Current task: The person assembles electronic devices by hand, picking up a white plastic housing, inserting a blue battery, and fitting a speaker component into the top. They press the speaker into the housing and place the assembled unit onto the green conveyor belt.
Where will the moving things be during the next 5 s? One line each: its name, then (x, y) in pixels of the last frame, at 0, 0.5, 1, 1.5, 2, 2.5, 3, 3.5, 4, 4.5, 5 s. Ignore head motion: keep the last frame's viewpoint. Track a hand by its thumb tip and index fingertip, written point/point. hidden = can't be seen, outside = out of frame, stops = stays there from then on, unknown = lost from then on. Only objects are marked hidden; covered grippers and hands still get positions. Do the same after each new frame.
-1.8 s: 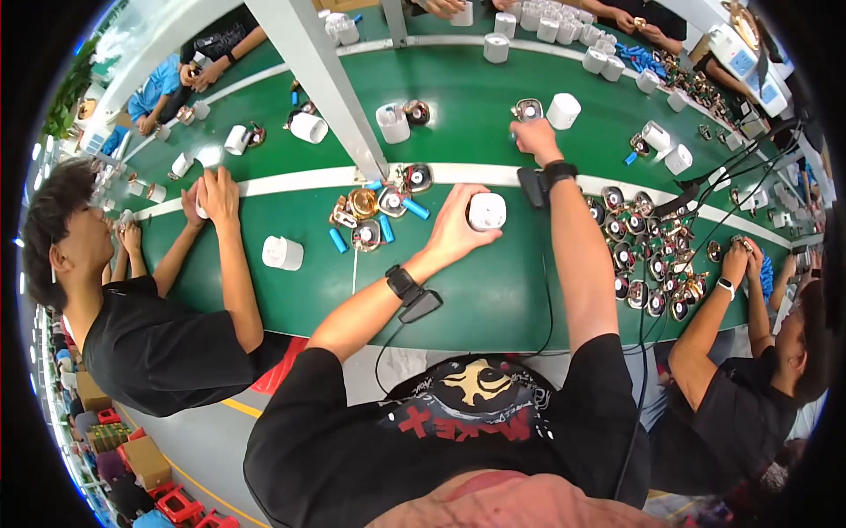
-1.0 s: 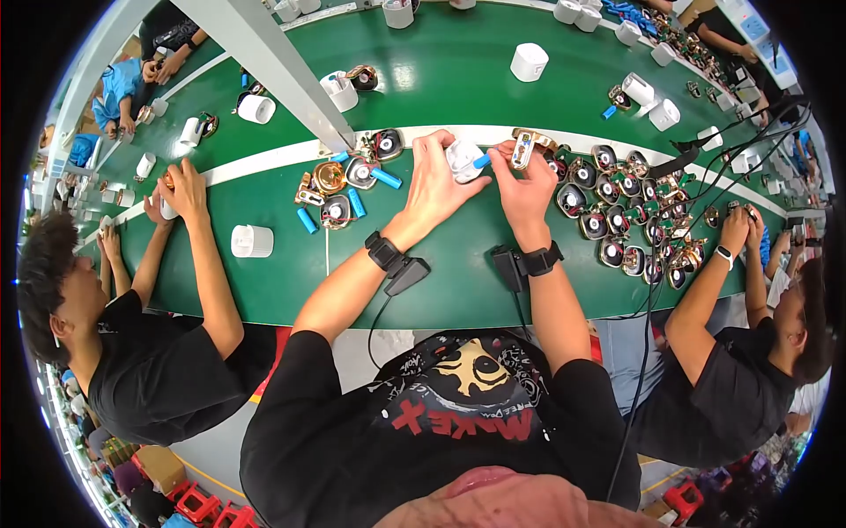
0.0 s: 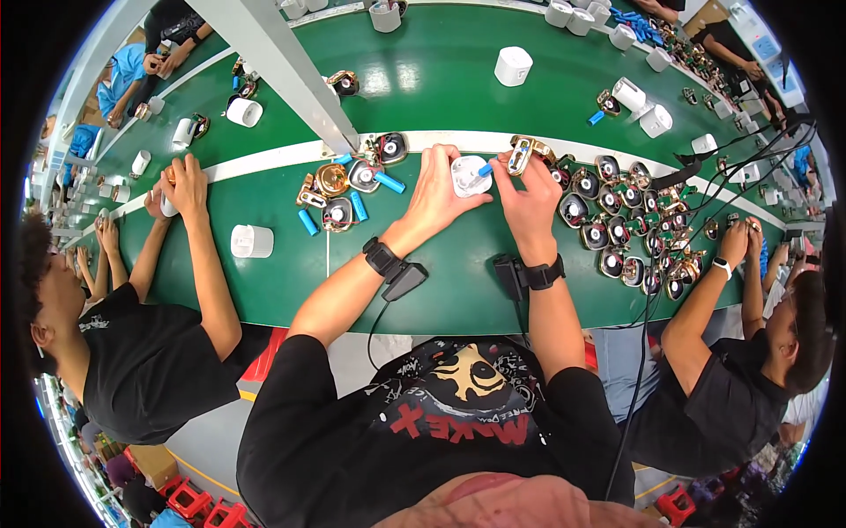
white plastic housing: (471, 176) (463, 170) (473, 170) (429, 81) (343, 72) stops
speaker assembly with wired blue battery: (525, 154) (494, 140) (482, 137) (452, 83) (350, 56) stops
white plastic housing: (513, 66) (513, 66) (513, 66) (513, 66) (487, 66) (479, 144) (476, 153) (475, 153) (471, 154) (465, 151) (473, 152)
speaker assembly with wired blue battery: (607, 103) (607, 103) (607, 103) (607, 103) (607, 103) (568, 87) (559, 135) (525, 122) (519, 123) (488, 123) (508, 134)
left hand: (484, 197)/(455, 156) (486, 195)/(454, 154) (475, 195)/(450, 150) (411, 91)/(393, 60) (474, 79)/(468, 43) (479, 152)/(463, 122) (479, 171)/(465, 124) (488, 184)/(469, 140) (478, 175)/(458, 133) (482, 172)/(451, 135) (483, 179)/(461, 131)
right hand: (495, 162)/(503, 153) (483, 170)/(488, 164) (472, 160)/(479, 145) (500, 144)/(504, 137) (532, 112)/(542, 108) (531, 102)/(537, 104) (520, 132)/(520, 125) (494, 151)/(502, 147) (497, 155)/(503, 158) (482, 154)/(485, 159) (489, 152)/(490, 138)

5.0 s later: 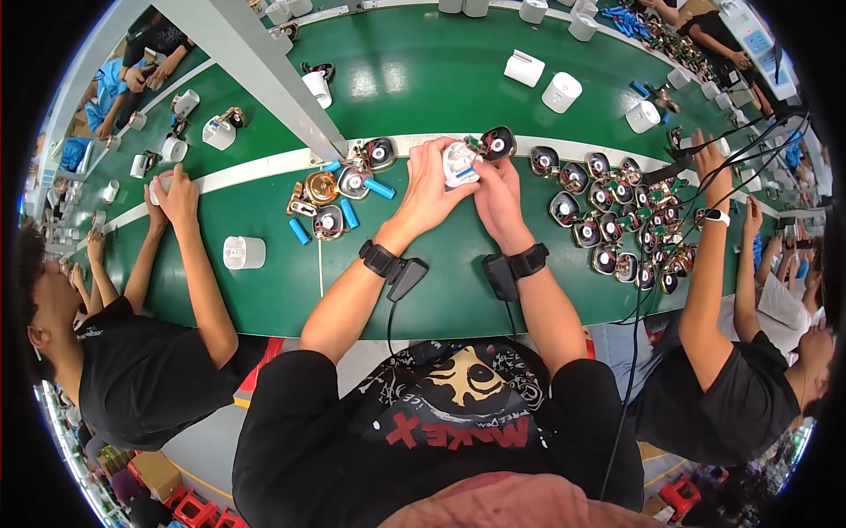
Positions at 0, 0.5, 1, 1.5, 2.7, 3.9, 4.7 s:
white plastic housing: (460, 164) (412, 99) (379, 84) stops
speaker assembly with wired blue battery: (496, 144) (447, 115) (410, 79) stops
white plastic housing: (525, 69) (525, 69) (525, 69) (475, 100) (440, 163) (459, 174) (456, 178)
speaker assembly with wired blue battery: (377, 153) (377, 153) (377, 153) (377, 153) (477, 145) (464, 199) (466, 206)
left hand: (472, 186)/(448, 139) (422, 108)/(390, 86) (475, 75)/(492, 34) (470, 123)/(465, 78) (445, 185)/(430, 140) (472, 211)/(471, 156) (462, 215)/(473, 161)
right hand: (477, 159)/(478, 145) (461, 157)/(468, 140) (454, 161)/(453, 158) (462, 157)/(459, 155) (502, 152)/(490, 148) (481, 170)/(470, 150) (479, 176)/(476, 169)

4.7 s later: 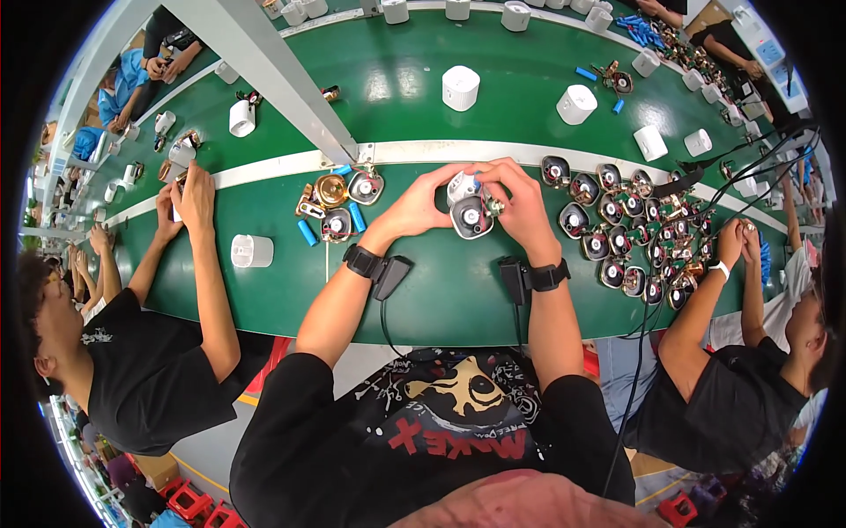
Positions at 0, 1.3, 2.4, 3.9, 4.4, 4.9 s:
white plastic housing: (463, 187) (465, 188) (341, 118) stops
speaker assembly with wired blue battery: (472, 216) (475, 214) (410, 113) stops
white plastic housing: (460, 88) (460, 88) (364, 165) (474, 171) (468, 166) (471, 178)
speaker assembly with wired blue battery: (336, 224) (336, 224) hidden (504, 207) (504, 194) (501, 200)
left hand: (468, 225)/(481, 170) (473, 212)/(473, 161) (379, 164)/(343, 131) (478, 186)/(462, 139) (478, 186)/(465, 140) (479, 193)/(473, 152)
right hand: (486, 185)/(483, 179) (481, 163)/(483, 157) (455, 181)/(458, 180) (491, 170)/(496, 164) (516, 165)/(520, 171) (509, 168)/(515, 170)

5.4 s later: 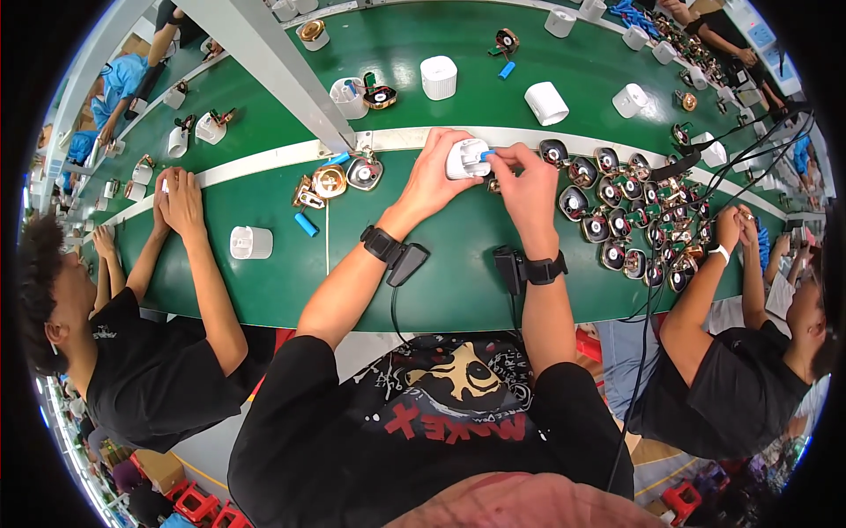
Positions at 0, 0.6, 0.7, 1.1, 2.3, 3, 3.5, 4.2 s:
speaker assembly with wired blue battery: (496, 182) (481, 190) (483, 196) (478, 198) (476, 188) (469, 187) (403, 131) (371, 84)
left hand: (477, 179)/(469, 137) (472, 185)/(471, 144) (473, 187)/(474, 144) (469, 187)/(473, 141) (454, 180)/(493, 152) (453, 186)/(491, 156) (390, 120)/(397, 86) (353, 87)/(342, 77)
right hand: (493, 155)/(499, 151) (484, 156)/(481, 155) (484, 156)/(477, 156) (480, 159)/(466, 156) (476, 158)/(467, 149) (476, 158)/(466, 153) (493, 144)/(485, 136) (479, 149)/(475, 148)

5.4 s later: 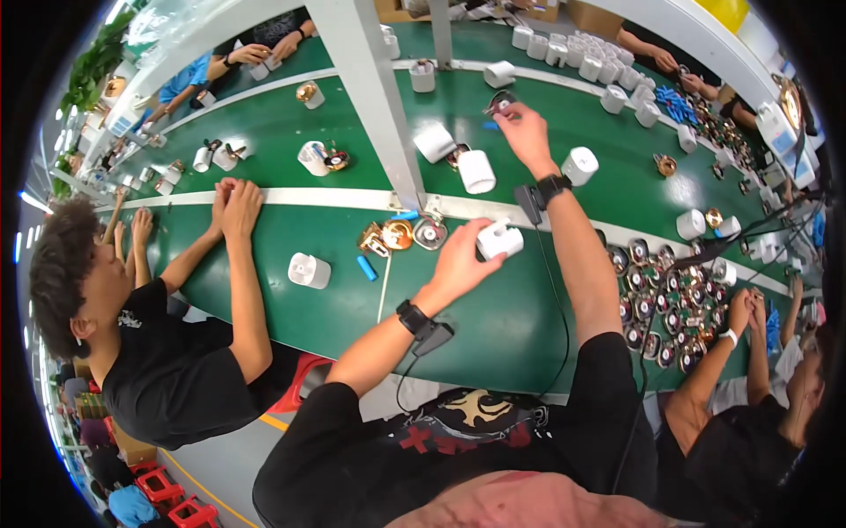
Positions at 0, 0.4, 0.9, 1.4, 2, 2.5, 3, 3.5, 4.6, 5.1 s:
white plastic housing: (500, 240) (514, 235) (537, 234) (535, 239) (536, 239) (538, 239) (535, 236) (539, 234) (561, 254) (559, 248)
speaker assembly with wired blue battery: (502, 104) (582, 221) (586, 246) (602, 234) (603, 243) (602, 242) (586, 242) (587, 231) (599, 246) (603, 238)
left hand: (502, 256)/(491, 225) (511, 244)/(493, 208) (526, 247)/(514, 206) (533, 255)/(516, 215) (532, 257)/(520, 217) (528, 253)/(519, 214) (532, 252)/(516, 213) (536, 254)/(516, 215) (532, 248)/(525, 216) (535, 226)/(533, 207)
right hand: (502, 122)/(504, 115) (553, 215)/(562, 198) (557, 242)/(559, 254) (558, 224)/(547, 220) (548, 232)/(558, 219) (552, 239)/(553, 229) (538, 238)/(543, 227) (534, 231)/(533, 225) (530, 226)/(523, 213) (534, 227)/(525, 215)

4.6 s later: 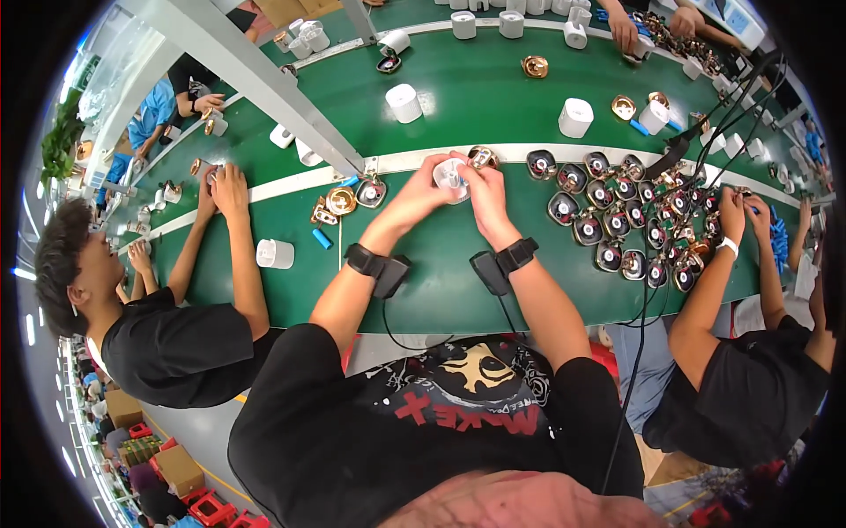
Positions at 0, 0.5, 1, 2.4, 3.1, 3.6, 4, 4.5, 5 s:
white plastic housing: (451, 180) (446, 173) (442, 155) (338, 119) stops
speaker assembly with wired blue battery: (482, 158) (471, 147) (475, 144) (364, 111) stops
white plastic housing: (403, 103) (403, 103) (403, 103) (432, 153) (408, 153) (421, 159) (430, 161) (422, 161) (434, 161)
speaker assembly with wired blue battery: (534, 66) (534, 66) (534, 66) (534, 66) (461, 86) (489, 143) (492, 155) (486, 165) (496, 146)
left hand: (463, 188)/(452, 159) (461, 165)/(459, 148) (460, 177)/(447, 144) (470, 171)/(441, 151) (461, 163)/(431, 146) (461, 173)/(431, 147) (467, 178)/(438, 149) (471, 177)/(437, 150) (478, 186)/(446, 146)
right hand: (458, 167)/(450, 156) (460, 166)/(450, 158) (470, 162)/(469, 154) (510, 55)/(512, 44) (488, 82)/(474, 80) (504, 141)/(493, 138) (492, 152)/(495, 154) (504, 179)/(509, 183) (484, 158)/(486, 138)

